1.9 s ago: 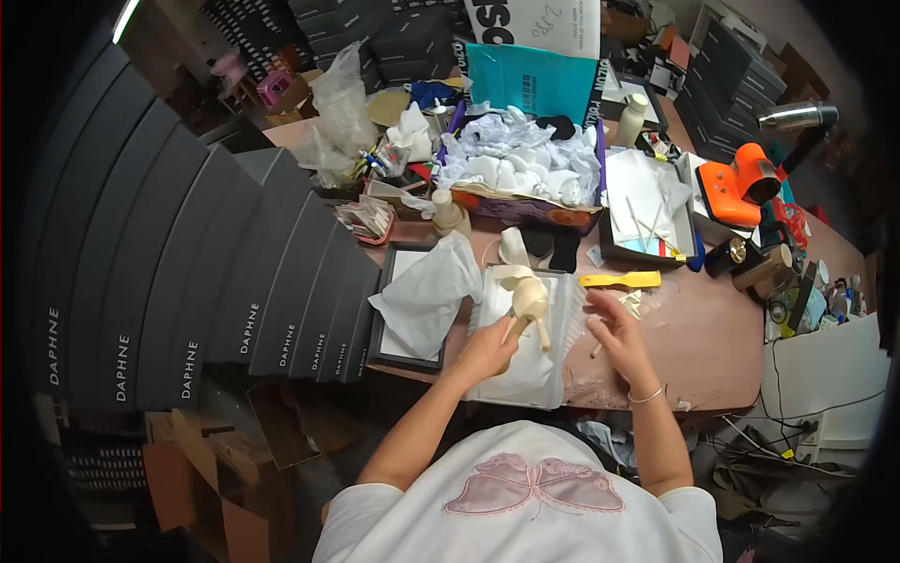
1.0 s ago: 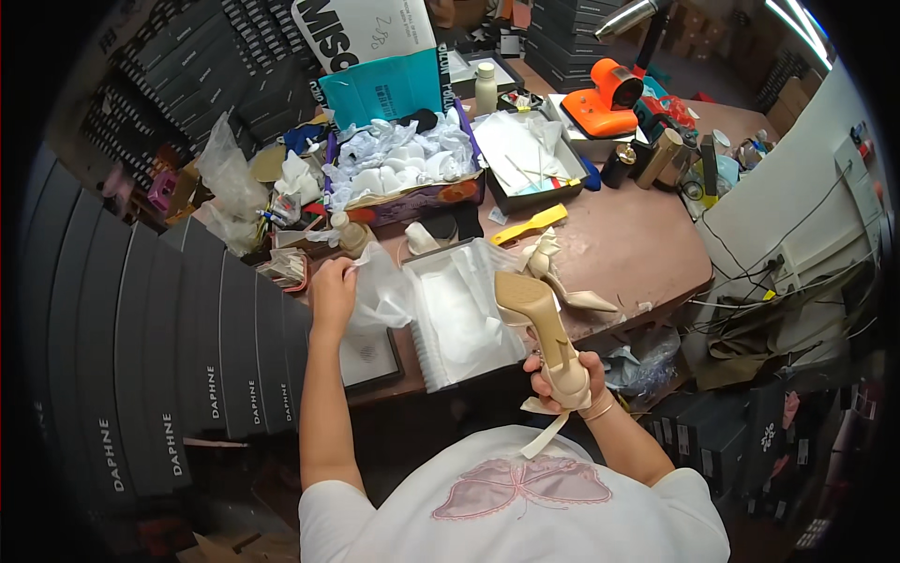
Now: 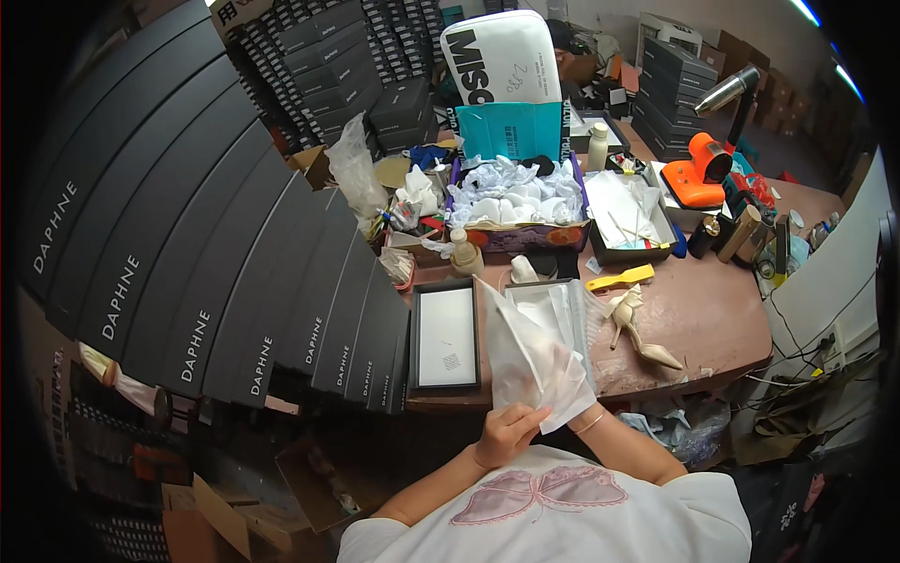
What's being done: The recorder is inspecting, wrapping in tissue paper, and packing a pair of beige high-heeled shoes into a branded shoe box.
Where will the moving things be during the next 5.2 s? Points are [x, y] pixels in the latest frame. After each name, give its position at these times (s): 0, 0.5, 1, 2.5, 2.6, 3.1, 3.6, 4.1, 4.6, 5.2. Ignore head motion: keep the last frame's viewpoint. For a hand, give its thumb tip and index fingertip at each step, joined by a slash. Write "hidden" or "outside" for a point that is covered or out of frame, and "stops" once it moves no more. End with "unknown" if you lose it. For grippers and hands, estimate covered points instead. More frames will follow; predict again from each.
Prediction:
beige high-heeled shoe: [541, 369] [488, 370] hidden hidden hidden hidden hidden hidden hidden hidden
beige high-heeled shoe: [636, 338] [636, 338] [636, 338] [636, 338] [636, 332] [653, 350] [652, 337] [556, 400] [565, 398] [667, 344]
translucent white shoe bag: [532, 359] [504, 354] [488, 386] [561, 347] stops
translucent white shoe bag: hidden hidden hidden [507, 268] [513, 294] [519, 319] [515, 323] [492, 355] [509, 368] [645, 328]
left hand: [540, 424]/[552, 410] [459, 364]/[459, 361] [415, 385]/[462, 374] [517, 332]/[508, 336] [521, 347]/[518, 345] [521, 365]/[529, 349] [517, 365]/[524, 343] [469, 389]/[478, 352] [510, 396]/[519, 370] [655, 393]/[672, 370]
right hand: [511, 373]/[507, 357] [536, 390]/[527, 379] [532, 368]/[516, 361] [601, 340]/[621, 314] [631, 357]/[641, 342] [663, 360]/[664, 337] [653, 364]/[656, 352] [609, 414]/[588, 396] [632, 389]/[596, 392] [686, 344]/[667, 329]

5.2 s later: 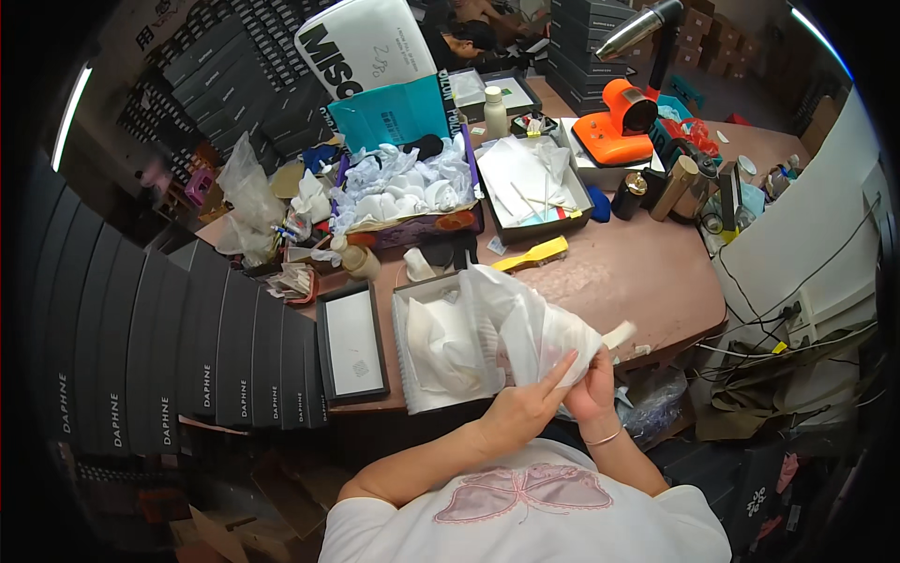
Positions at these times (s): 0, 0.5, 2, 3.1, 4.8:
translucent white shoe bag: [532, 327] [616, 306] [593, 290] [443, 317] hidden
dark gray shoe box base: [447, 343] [447, 343] [447, 343] [447, 343] [428, 364]
gray DAPHNE box lid: [352, 342] [352, 342] [352, 342] [352, 342] [428, 345]
ribbed white packing sheet: [484, 331] [484, 331] [476, 332] [486, 303] hidden
left hand: [546, 402]/[564, 377] [521, 408]/[526, 401] [457, 362]/[453, 336] [464, 333]/[452, 329] [398, 371]/[405, 366]
right hand: [591, 338]/[565, 323] [594, 342]/[595, 331] [605, 283]/[600, 282] [461, 353]/[470, 326] [454, 355]/[468, 346]

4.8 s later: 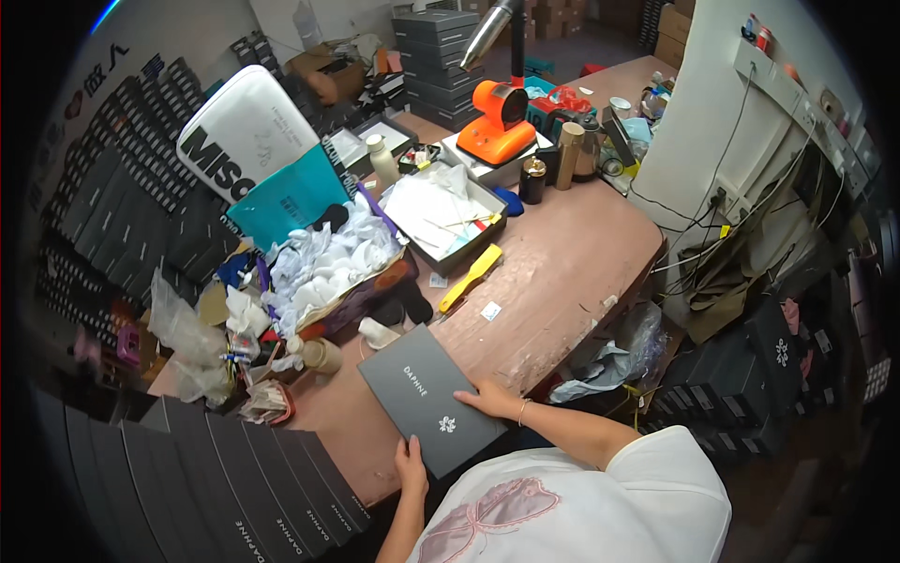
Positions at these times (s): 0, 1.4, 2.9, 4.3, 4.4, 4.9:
dark gray shoe box base: [439, 415] hidden [606, 260] stops
gray DAPHNE box lid: [430, 398] hidden [626, 240] stops
gray DAPHNE box lid: hidden hidden [454, 378] [365, 446] stops
translucent white shoe bag: hidden hidden hidden [469, 397] [480, 409] [554, 312]
left hand: [412, 436]/[415, 429] [485, 498]/[462, 490] [421, 417]/[425, 415] [414, 423]/[397, 412] [399, 402]/[391, 392] [422, 373]/[420, 351]

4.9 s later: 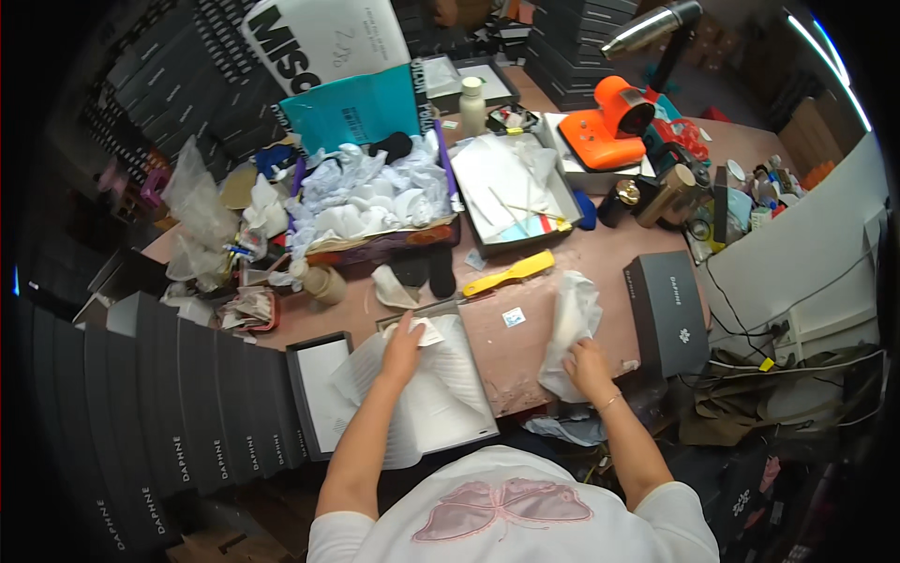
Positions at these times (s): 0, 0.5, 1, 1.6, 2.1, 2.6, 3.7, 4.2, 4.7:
dark gray shoe box base: [439, 380] [439, 380] [439, 380] [439, 380] [439, 380] [438, 373] [402, 390] stops
ribbed white packing sheet: [377, 394] [383, 393] [398, 384] [435, 373] [437, 382] [421, 363] [470, 324] stops
beige high-heeled shoe with pearl strap: hidden hidden hidden hidden hidden hidden [436, 383] [400, 344] [474, 317]
small white paper tag: [426, 332] [433, 402] hidden hidden hidden hidden hidden hidden hidden
left hand: [414, 347]/[422, 325] [443, 410]/[431, 399] [437, 385]/[436, 369] [535, 415]/[526, 377] [541, 432]/[544, 416] [413, 394]/[413, 376] [406, 368]/[427, 357] [348, 351]/[370, 334] [320, 389]/[337, 380]
right hand: [566, 362]/[570, 350] [469, 371]/[468, 364] [476, 391]/[472, 380] [505, 272]/[500, 260] [447, 371]/[434, 342] [494, 376]/[491, 357] [414, 347]/[420, 343] [445, 428]/[429, 383] [513, 395]/[505, 360]

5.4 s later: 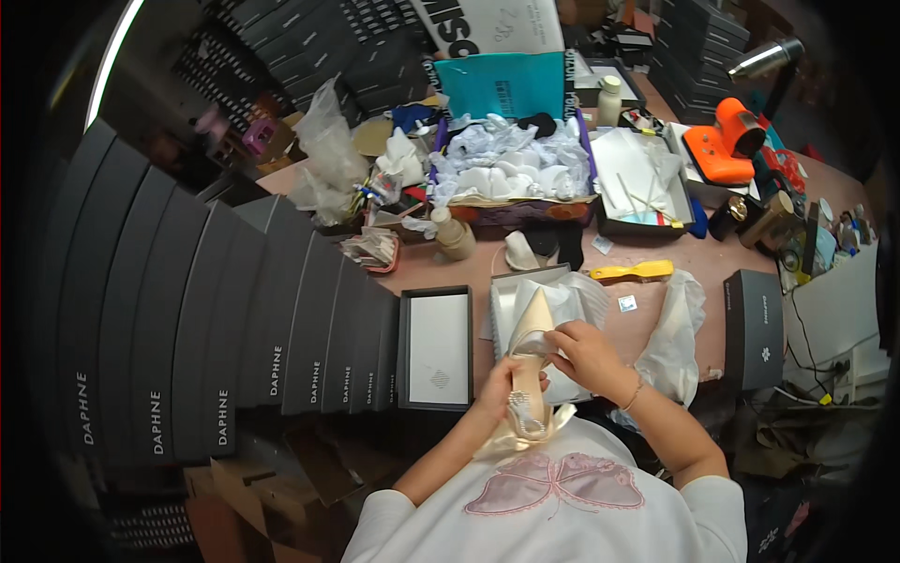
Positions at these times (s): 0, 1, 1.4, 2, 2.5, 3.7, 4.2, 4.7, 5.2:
beige high-heeled shoe with pearl strap: [529, 369] [517, 378] [523, 387] [511, 383] [532, 429] [501, 416] [545, 425] [509, 411] [513, 396]
white toe insert pad: hidden hidden hidden [543, 277] [543, 277] hidden [534, 391] [507, 378] [508, 363]
left hand: [526, 364]/[538, 355] [506, 376]/[496, 358] [498, 375]/[517, 369] [476, 365]/[507, 354] [506, 367]/[518, 368] [461, 406]/[489, 396] [518, 397]/[535, 388] [503, 383]/[515, 391] [499, 369]/[510, 368]
right hand: [561, 362]/[551, 335] [531, 362]/[536, 355] [521, 371]/[522, 364] [486, 367]/[492, 358] [498, 415]/[508, 407] [548, 277]/[547, 272] [547, 420]/[538, 412] [543, 317]/[540, 301] [536, 318]/[535, 306]

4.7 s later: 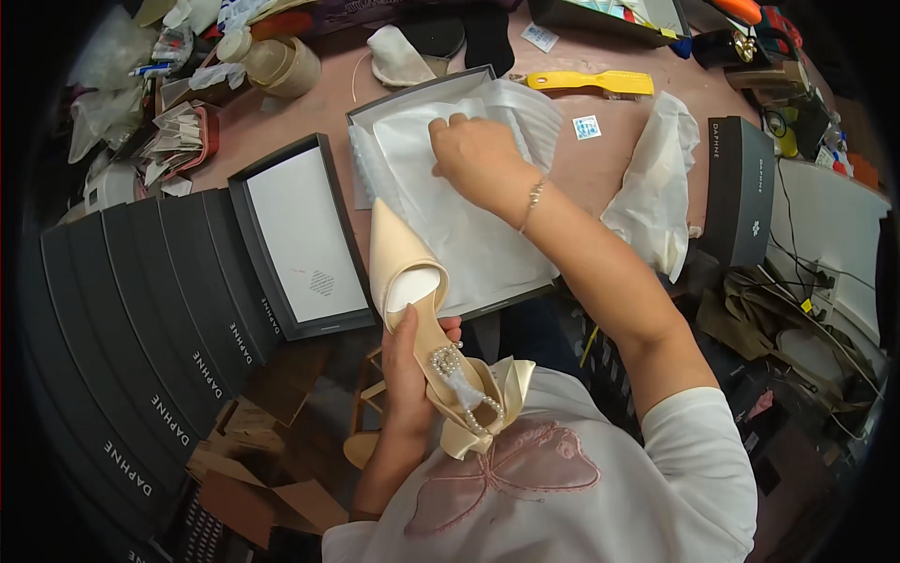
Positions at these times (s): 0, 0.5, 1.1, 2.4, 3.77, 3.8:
translucent white shoe bag: [655, 190] [655, 190] [655, 190] [639, 185] [252, 214] [265, 194]
beige high-heeled shoe with pearl strap: [429, 331] [427, 305] [423, 311] [456, 179] stops
beige high-heeled shoe with pearl strap: hidden hidden hidden [622, 193] [499, 92] [503, 99]
white toe insert pad: [411, 287] [405, 262] [404, 276] hidden hidden hidden
left hand: [406, 303]/[429, 298] [393, 283]/[412, 263] [373, 297]/[417, 285] [602, 287]/[556, 211] [322, 232]/[290, 201] [338, 229]/[305, 193]
right hand: [447, 159]/[437, 134] [436, 163]/[431, 144] [446, 196]/[433, 140] [619, 191]/[606, 188] [570, 145]/[566, 108] [574, 154]/[569, 109]

